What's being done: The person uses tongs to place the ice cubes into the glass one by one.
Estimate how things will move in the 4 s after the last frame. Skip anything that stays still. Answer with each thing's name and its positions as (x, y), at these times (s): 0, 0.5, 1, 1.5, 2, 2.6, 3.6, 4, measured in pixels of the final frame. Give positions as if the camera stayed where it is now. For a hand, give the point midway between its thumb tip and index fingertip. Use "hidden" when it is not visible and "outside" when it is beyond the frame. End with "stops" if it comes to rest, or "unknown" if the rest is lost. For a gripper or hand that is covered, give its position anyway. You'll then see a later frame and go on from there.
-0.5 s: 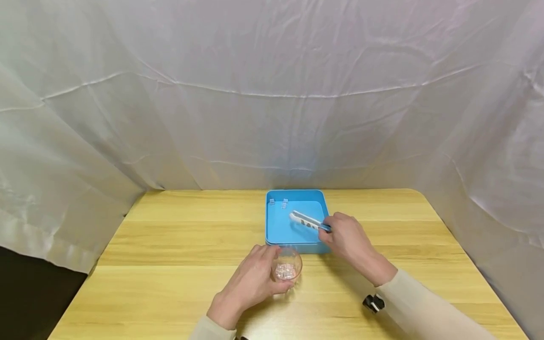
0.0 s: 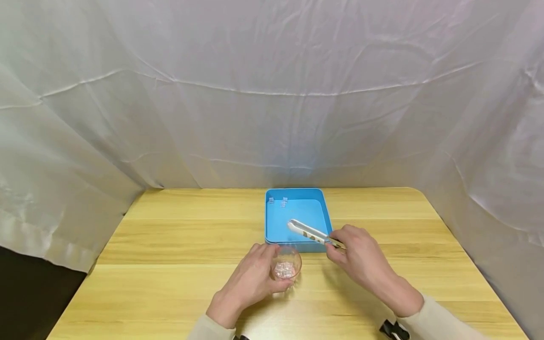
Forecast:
white-tipped gold tongs: (318, 236) (318, 257) (318, 268) (318, 267) (318, 268) (319, 263) (315, 225) (312, 215)
clear ice cube: (291, 224) (287, 244) (286, 256) (286, 257) hidden hidden hidden hidden
right hand: (329, 244) (333, 265) (332, 276) (332, 276) (332, 276) (333, 272) (325, 233) (323, 224)

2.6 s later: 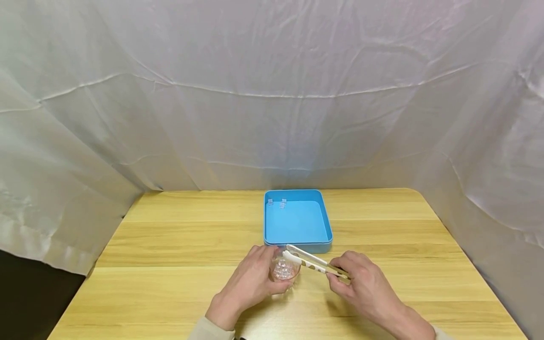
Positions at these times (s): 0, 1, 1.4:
white-tipped gold tongs: (318, 263) (314, 226) (310, 216)
right hand: (332, 273) (324, 234) (322, 225)

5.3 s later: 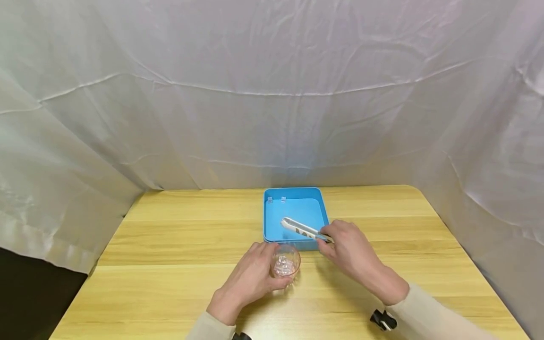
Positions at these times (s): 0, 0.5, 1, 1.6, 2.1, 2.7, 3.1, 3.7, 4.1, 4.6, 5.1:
white-tipped gold tongs: (309, 232) (315, 249) (315, 264) (315, 269) (315, 268) (316, 268) (315, 268) (319, 261) (320, 240) (314, 224) (310, 216)
clear ice cube: (284, 222) (287, 238) (283, 253) (283, 256) (283, 256) hidden hidden hidden hidden hidden hidden
right hand: (320, 239) (328, 257) (329, 272) (329, 275) (329, 275) (329, 275) (329, 275) (333, 270) (331, 249) (325, 232) (322, 223)

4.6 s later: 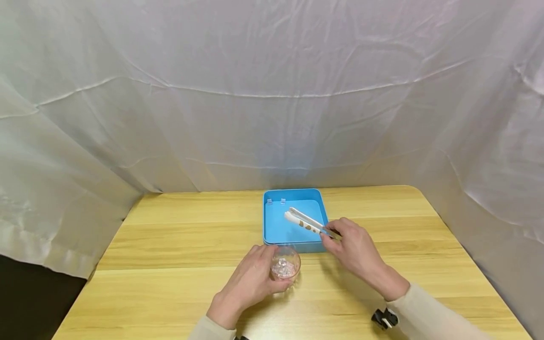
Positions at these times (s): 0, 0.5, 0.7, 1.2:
white-tipped gold tongs: (314, 226) (309, 217) (309, 214) (312, 212)
right hand: (325, 234) (322, 225) (321, 222) (322, 218)

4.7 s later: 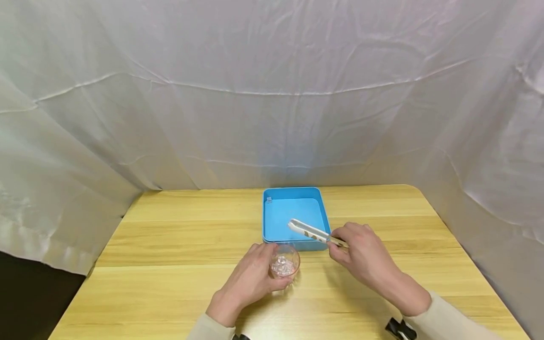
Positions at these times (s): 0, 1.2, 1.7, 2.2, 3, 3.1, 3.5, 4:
white-tipped gold tongs: (319, 235) (319, 268) (319, 269) (318, 267) (319, 250) (319, 244) (316, 227) (303, 212)
clear ice cube: (292, 224) (288, 256) hidden hidden hidden hidden hidden hidden
right hand: (331, 243) (332, 275) (332, 276) (331, 276) (334, 259) (333, 254) (327, 234) (316, 221)

